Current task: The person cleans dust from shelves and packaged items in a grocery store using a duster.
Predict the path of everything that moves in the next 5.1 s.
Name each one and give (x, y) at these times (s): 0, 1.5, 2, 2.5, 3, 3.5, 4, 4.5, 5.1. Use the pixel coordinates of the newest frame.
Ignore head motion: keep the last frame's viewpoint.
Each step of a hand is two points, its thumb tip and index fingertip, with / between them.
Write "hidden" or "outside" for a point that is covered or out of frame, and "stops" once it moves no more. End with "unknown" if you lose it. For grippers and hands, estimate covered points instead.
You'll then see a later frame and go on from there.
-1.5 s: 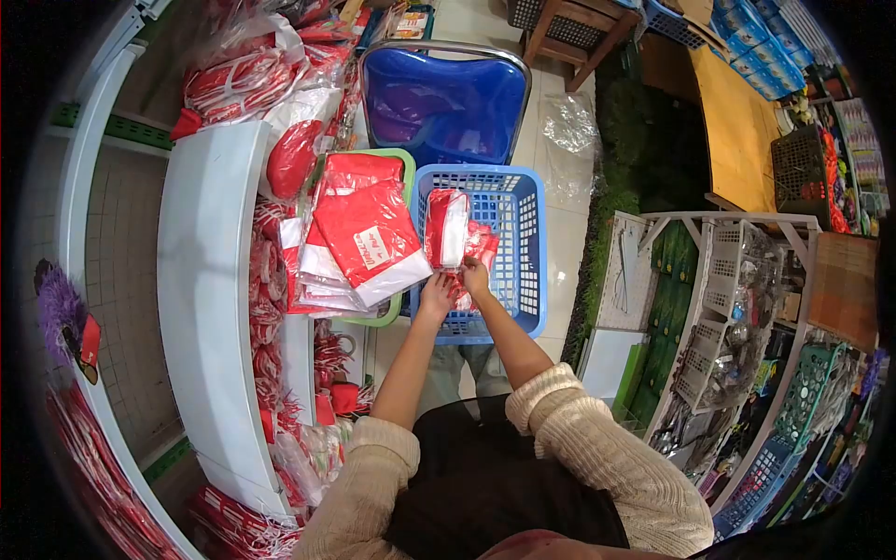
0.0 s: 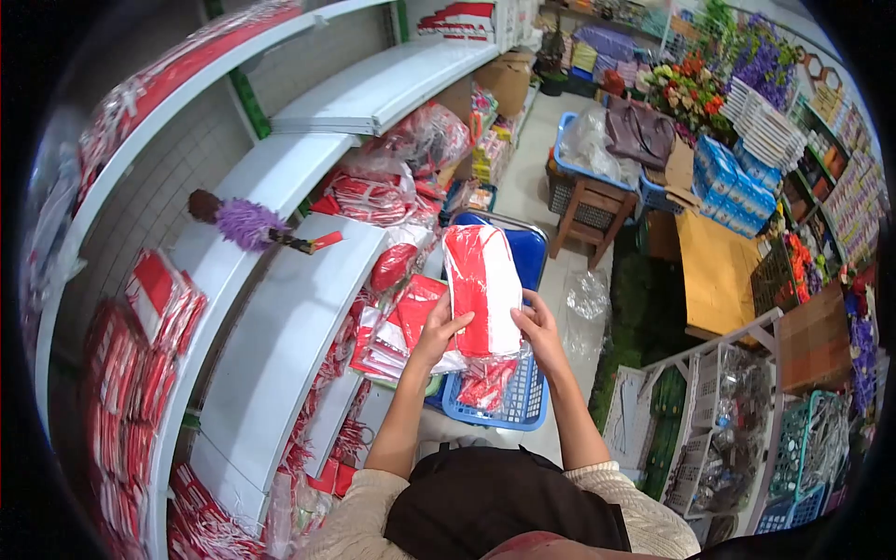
purple and brown feather duster: (249, 224) (269, 242) (379, 286) (402, 320) (415, 346) (441, 354) (436, 355) (319, 248) (241, 228)
narrow red and white flag packet: (483, 291) (256, 377) (276, 365) (306, 334) (312, 332) (316, 334) (325, 323) (306, 360) (284, 381)
left hand: (472, 315)/(467, 283) (238, 404)/(243, 375) (247, 390)/(259, 345) (286, 376)/(296, 349) (285, 379)/(286, 357) (293, 385)/(304, 361) (301, 372)/(316, 350) (282, 400)/(294, 361) (272, 419)/(280, 373)
right hand: (513, 310)/(513, 296) (325, 293)/(330, 279) (426, 322)/(435, 313) (465, 326)/(468, 311) (483, 337)/(482, 324) (501, 336)/(504, 326) (493, 341)/(492, 328) (392, 278)/(396, 263) (285, 236)/(287, 220)

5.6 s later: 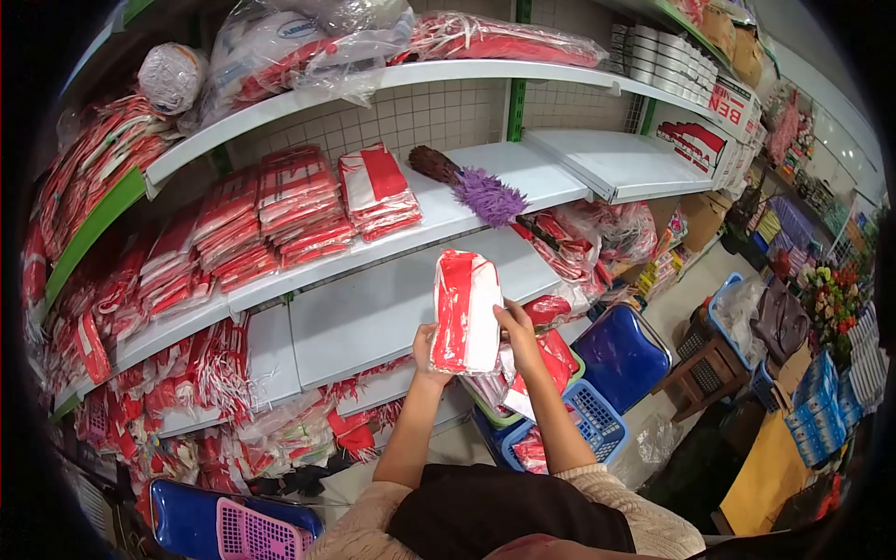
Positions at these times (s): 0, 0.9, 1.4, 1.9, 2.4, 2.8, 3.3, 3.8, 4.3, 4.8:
purple and brown feather duster: (486, 195) (486, 195) (493, 203) (562, 312) (576, 330) (572, 360) (574, 371) (566, 388) (548, 274) (488, 195)
narrow red and white flag packet: (465, 312) (468, 328) (464, 331) (470, 333) (496, 344) (494, 337) (496, 327) (486, 326) (459, 328) (429, 315)
left hand: (434, 326)/(460, 313) (435, 317)/(465, 305) (429, 317)/(467, 302) (441, 314)/(477, 303) (471, 319)/(502, 315) (468, 324)/(498, 319) (465, 320)/(496, 314) (454, 317)/(481, 315) (427, 313)/(455, 306) (395, 300)/(428, 290)
right hand: (496, 310)/(497, 302) (490, 288)/(491, 281) (521, 261)/(532, 253) (568, 362)/(576, 359) (615, 371)/(620, 375) (615, 383)/(620, 385) (622, 379)/(627, 380) (610, 384)/(615, 381) (578, 326)/(588, 319) (521, 227)/(522, 217)

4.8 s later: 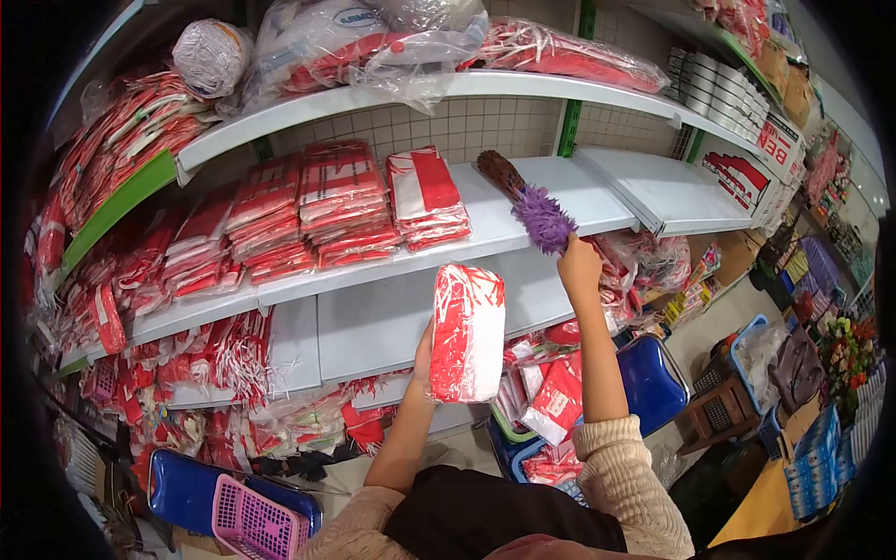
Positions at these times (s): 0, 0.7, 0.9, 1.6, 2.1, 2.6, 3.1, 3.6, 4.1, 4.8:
narrow red and white flag packet: (466, 333) (463, 281) (461, 227) (418, 183) stops
narrow red and pinkish-white flag packet: hidden hidden hidden hidden hidden hidden (591, 435) (591, 435) (581, 439) (605, 467)
left hand: (435, 316)/(469, 309) (429, 274)/(455, 265) (428, 241)/(431, 222) (433, 217)/(396, 203) (492, 274)/(485, 254) (627, 383)/(633, 379) (595, 447)/(597, 447) (570, 446)/(559, 454) (554, 449)/(544, 458) (585, 475)/(587, 469)
right hand: (569, 255)/(572, 245) (493, 283)/(499, 263) (493, 222)/(499, 204) (437, 177)/(443, 172) (531, 280)/(530, 270) (615, 395)/(616, 390) (598, 471)/(597, 465) (568, 465)/(568, 464) (563, 455)/(562, 456) (584, 491)/(597, 486)

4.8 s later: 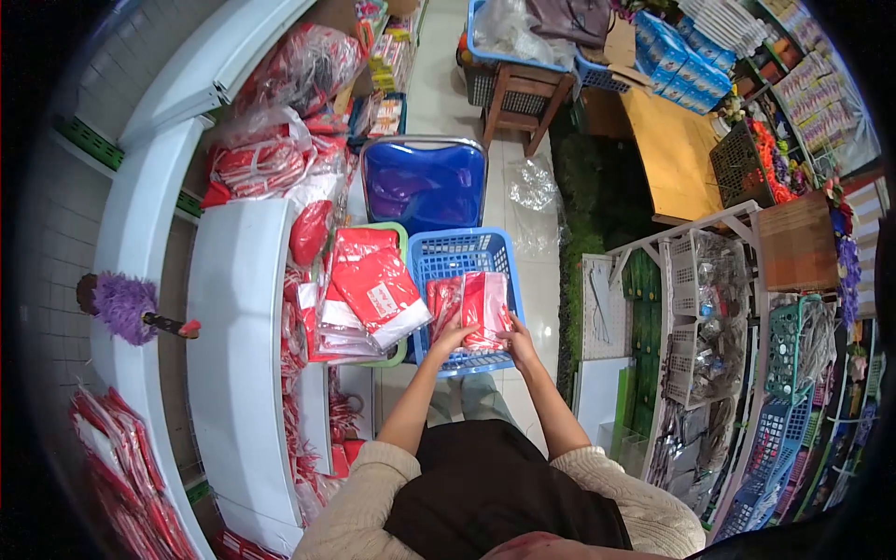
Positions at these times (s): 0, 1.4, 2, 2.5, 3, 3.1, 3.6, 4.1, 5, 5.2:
purple and brown feather duster: (127, 307) (127, 307) (121, 313) (219, 282) (362, 319) (362, 300) (389, 301) (394, 275) (373, 338) (300, 286)
narrow red and pinkish-white flag packet: (483, 309) (217, 388) (180, 507) (195, 476) (200, 411) (194, 429) (224, 371) (233, 419) (211, 411) (218, 454)
left hand: (479, 325)/(474, 311) (211, 420)/(210, 381) (183, 529)/(159, 488) (195, 495)/(180, 463) (216, 450)/(206, 424) (205, 463)/(196, 435) (219, 408)/(221, 379) (214, 431)/(217, 403) (208, 444)/(210, 418) (202, 462)/(202, 436)
right hand: (498, 335)/(501, 311) (286, 395)/(273, 355) (132, 358)/(106, 344) (279, 349)/(268, 323) (408, 309)/(417, 296) (425, 295)/(434, 282) (471, 302)/(484, 294) (477, 305)/(492, 303) (439, 323)/(440, 309) (390, 310)/(396, 297)

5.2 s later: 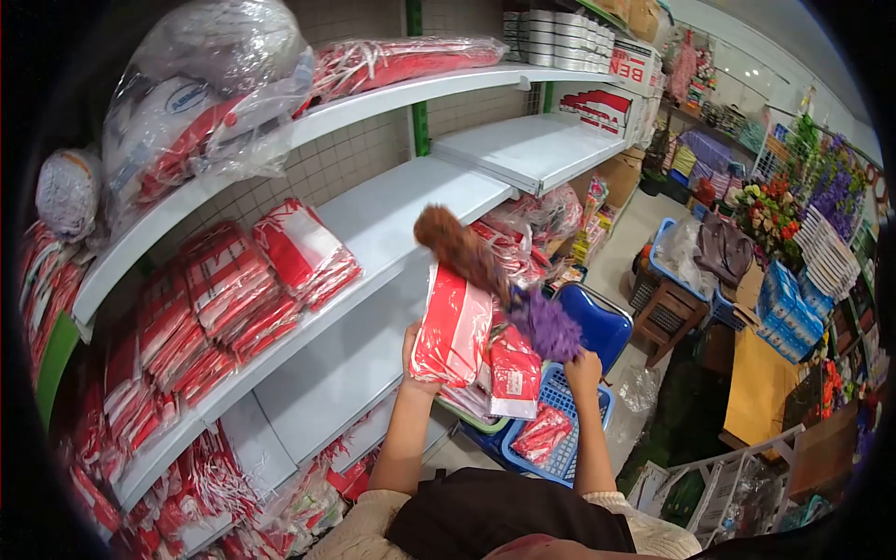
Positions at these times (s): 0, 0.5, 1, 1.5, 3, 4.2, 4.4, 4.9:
purple and brown feather duster: (529, 311) (427, 227) (413, 225) (413, 225) (512, 342) (524, 345) (526, 338) (483, 382)
narrow red and pinkish-white flag packet: (454, 322) (397, 327) (391, 332) (426, 321) (403, 339) (430, 329) (426, 326) (414, 321)
left hand: (420, 320)/(444, 309) (362, 337)/(385, 322) (351, 343)/(372, 327) (403, 342)/(410, 320) (367, 335)/(400, 317) (403, 320)/(430, 309) (397, 321)/(421, 308) (377, 332)/(402, 318)
right hand: (565, 354)/(571, 352) (471, 257)/(468, 239) (421, 312)/(423, 300) (426, 318)/(420, 300) (552, 363)/(560, 366) (562, 380)/(566, 380) (556, 380)/(561, 381) (532, 374)/(534, 371)

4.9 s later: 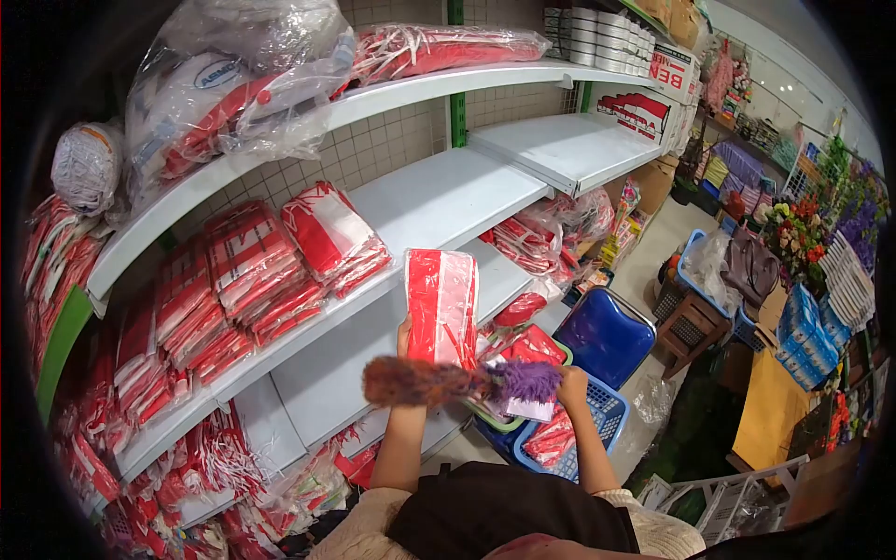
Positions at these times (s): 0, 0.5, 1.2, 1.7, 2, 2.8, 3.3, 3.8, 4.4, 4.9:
purple and brown feather duster: (504, 382) (470, 225) (449, 216) (444, 195) (452, 193) stops
narrow red and pinkish-white flag packet: (441, 315) (427, 323) (404, 317) (395, 291) (394, 265) (315, 218) (322, 224) stops
left hand: (403, 324)/(430, 312) (394, 325)/(415, 310) (364, 326)/(384, 305) (357, 297)/(379, 279) (354, 269)/(378, 247) (353, 283)/(316, 270) (401, 308)/(378, 289) (472, 327)/(466, 313) (509, 400)/(502, 392) (514, 399)/(508, 390)
right hand: (554, 377)/(556, 375) (524, 279)/(534, 269) (442, 298)/(449, 276) (471, 243)/(464, 227) (420, 247)/(422, 221) (327, 214)/(331, 193) (439, 265)/(440, 247) (518, 262)/(521, 244) (543, 390)/(555, 383) (549, 403)/(551, 398)

